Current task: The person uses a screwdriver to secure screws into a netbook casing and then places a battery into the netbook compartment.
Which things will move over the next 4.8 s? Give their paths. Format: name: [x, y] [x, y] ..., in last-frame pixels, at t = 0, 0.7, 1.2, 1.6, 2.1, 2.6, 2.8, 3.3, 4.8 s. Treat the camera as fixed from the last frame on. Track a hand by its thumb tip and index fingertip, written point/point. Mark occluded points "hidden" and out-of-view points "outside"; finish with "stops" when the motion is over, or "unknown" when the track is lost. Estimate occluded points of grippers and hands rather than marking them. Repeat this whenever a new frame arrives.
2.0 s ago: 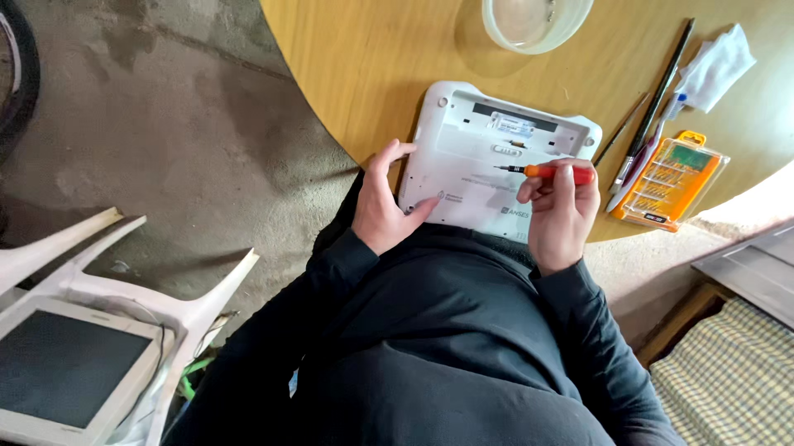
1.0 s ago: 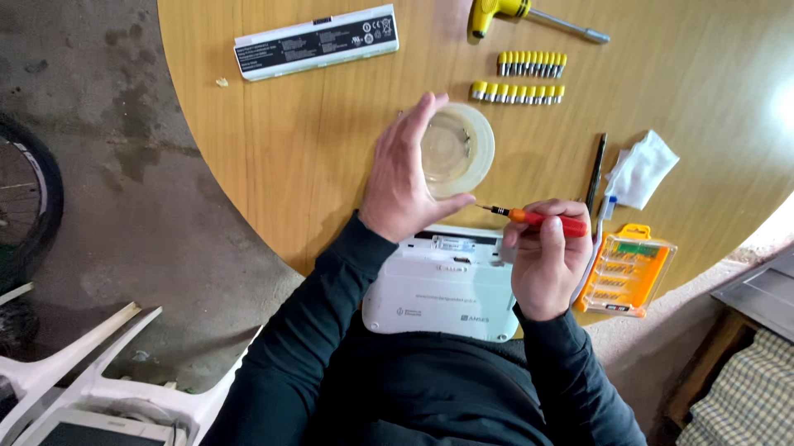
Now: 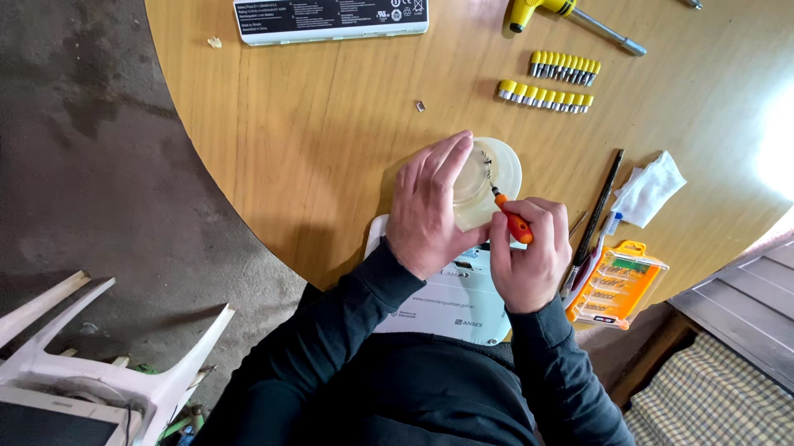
orange and red precision screwdriver: [511, 217] [505, 212] [505, 213] [533, 214] [545, 214] [542, 217] [542, 216] [548, 219] [524, 344]
tiny metal screw: hidden hidden hidden [483, 187] [490, 195] [486, 195] [485, 196] [494, 195] [486, 336]
left hand: [502, 209]/[469, 140] [490, 202]/[471, 140] [492, 204]/[472, 141] [513, 223]/[476, 144] [505, 200]/[488, 165] [498, 194]/[484, 164] [491, 191]/[480, 165] [477, 191]/[481, 163] [400, 328]/[409, 305]
right hand: [501, 211]/[510, 206] [496, 206]/[502, 201] [495, 207]/[501, 202] [531, 214]/[529, 212] [564, 221]/[559, 209] [561, 221]/[556, 210] [561, 222]/[556, 210] [566, 224]/[562, 214] [530, 349]/[543, 343]

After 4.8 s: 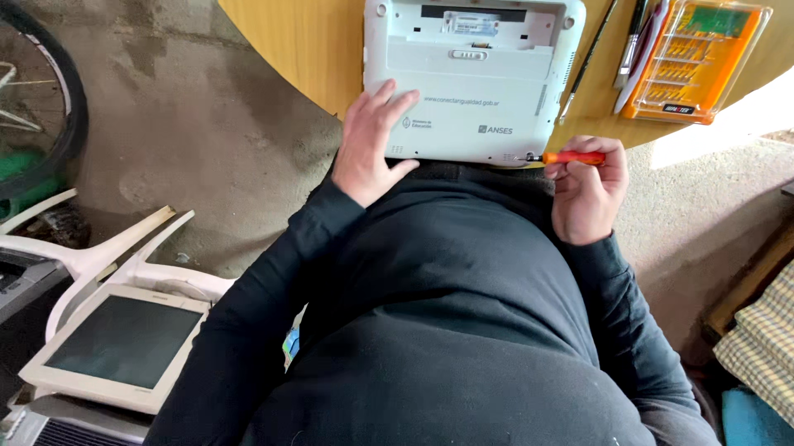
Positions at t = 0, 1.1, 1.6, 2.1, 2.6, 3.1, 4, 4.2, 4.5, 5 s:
orange and red precision screwdriver: [563, 157] [546, 159] [544, 159] [544, 159] [544, 159] [545, 162] [537, 167] [532, 169] [546, 165] [545, 154]
tiny metal screw: [516, 157] [501, 143] [502, 148] [500, 147] [498, 146] [498, 146] [499, 148] [500, 149] [500, 150] [504, 135]
left hand: [418, 159]/[411, 95] [483, 177]/[481, 160] [491, 183]/[489, 169] [490, 181]/[486, 168] [491, 179]/[483, 167] [493, 179]/[482, 170] [495, 177]/[481, 169] [494, 177]/[482, 168] [493, 167]/[486, 159] [515, 150]/[502, 130]
right hand: [571, 162]/[587, 150] [553, 159]/[562, 156] [549, 158]/[556, 152] [547, 158]/[554, 152] [548, 161]/[556, 155] [549, 163]/[557, 158] [535, 166]/[546, 168] [529, 168]/[532, 169] [549, 165]/[561, 165] [555, 153]/[567, 150]

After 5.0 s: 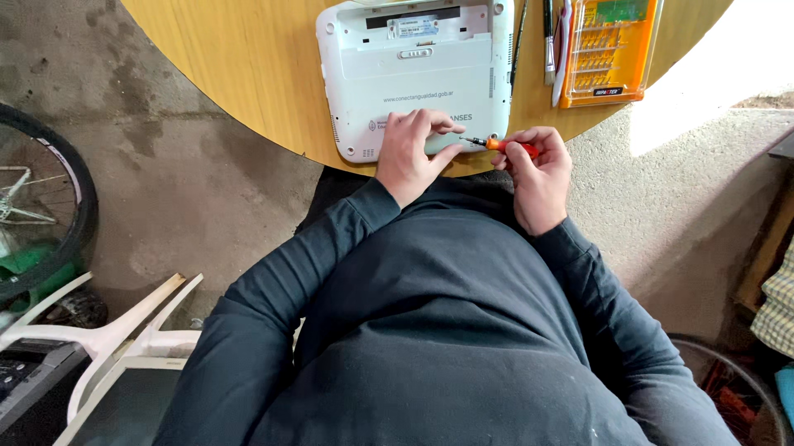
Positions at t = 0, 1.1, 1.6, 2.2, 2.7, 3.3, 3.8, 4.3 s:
orange and red precision screwdriver: [501, 146] [514, 146] [507, 158] [500, 159] [494, 165] [501, 159] [488, 157] [481, 158]
tiny metal screw: [460, 136] [451, 135] [463, 155] [464, 157] [463, 161] [468, 153] [455, 150] [453, 149]
left hand: [469, 145]/[452, 127] [450, 135]/[452, 128] [462, 152]/[459, 152] [462, 156]/[456, 159] [462, 158]/[455, 162] [458, 154]/[451, 138] [451, 155]/[454, 124] [473, 156]/[456, 116]
right hand: [510, 143]/[520, 139] [511, 145]/[545, 122] [498, 157]/[533, 130] [488, 159]/[512, 139] [478, 162]/[492, 147] [489, 157]/[503, 142] [479, 157]/[494, 145] [472, 157]/[483, 149]

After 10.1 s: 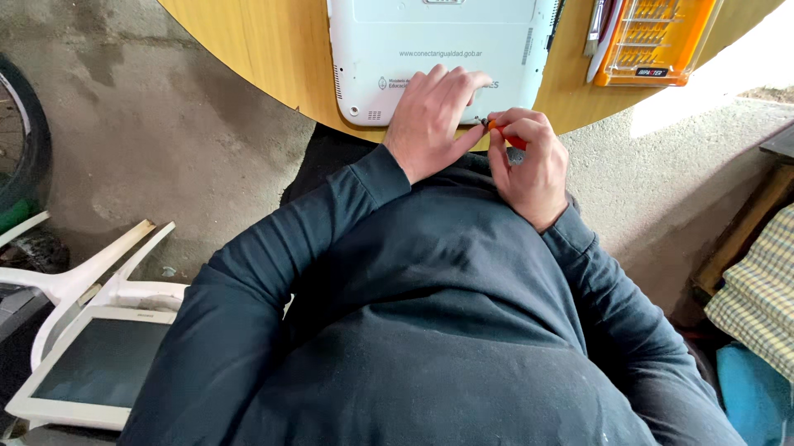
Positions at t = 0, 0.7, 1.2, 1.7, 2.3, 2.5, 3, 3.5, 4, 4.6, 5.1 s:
orange and red precision screwdriver: [502, 133] [501, 131] [502, 128] [505, 127] [504, 127] [504, 124] [505, 126] [500, 128] [504, 122] [491, 124] [482, 123]
left hand: [484, 120]/[486, 88] [483, 120]/[486, 87] [488, 121]/[487, 86] [486, 123]/[486, 88] [483, 119]/[486, 87] [485, 123]/[484, 86] [483, 121]/[487, 85] [481, 121]/[487, 86] [488, 125]/[496, 95] [503, 126]/[497, 96] [494, 131]/[499, 88]
right hand: [497, 130]/[508, 132] [495, 126]/[505, 131] [494, 123]/[510, 125] [497, 122]/[514, 124] [495, 121]/[510, 122] [492, 118]/[512, 121] [490, 123]/[507, 120] [489, 120]/[506, 132] [488, 112]/[513, 129] [491, 128]/[518, 130] [488, 141]/[507, 130]

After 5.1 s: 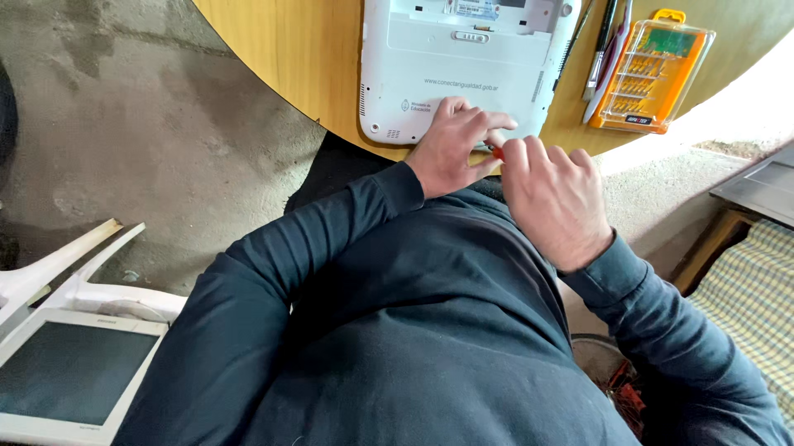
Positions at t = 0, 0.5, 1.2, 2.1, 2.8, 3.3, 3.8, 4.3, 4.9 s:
right hand: [500, 169]/[520, 161] [502, 163]/[520, 167] [489, 163]/[514, 154] [496, 163]/[511, 161] [495, 163]/[507, 161] [491, 156]/[512, 156] [492, 162]/[513, 154] [490, 156]/[504, 158] [487, 157]/[503, 153]

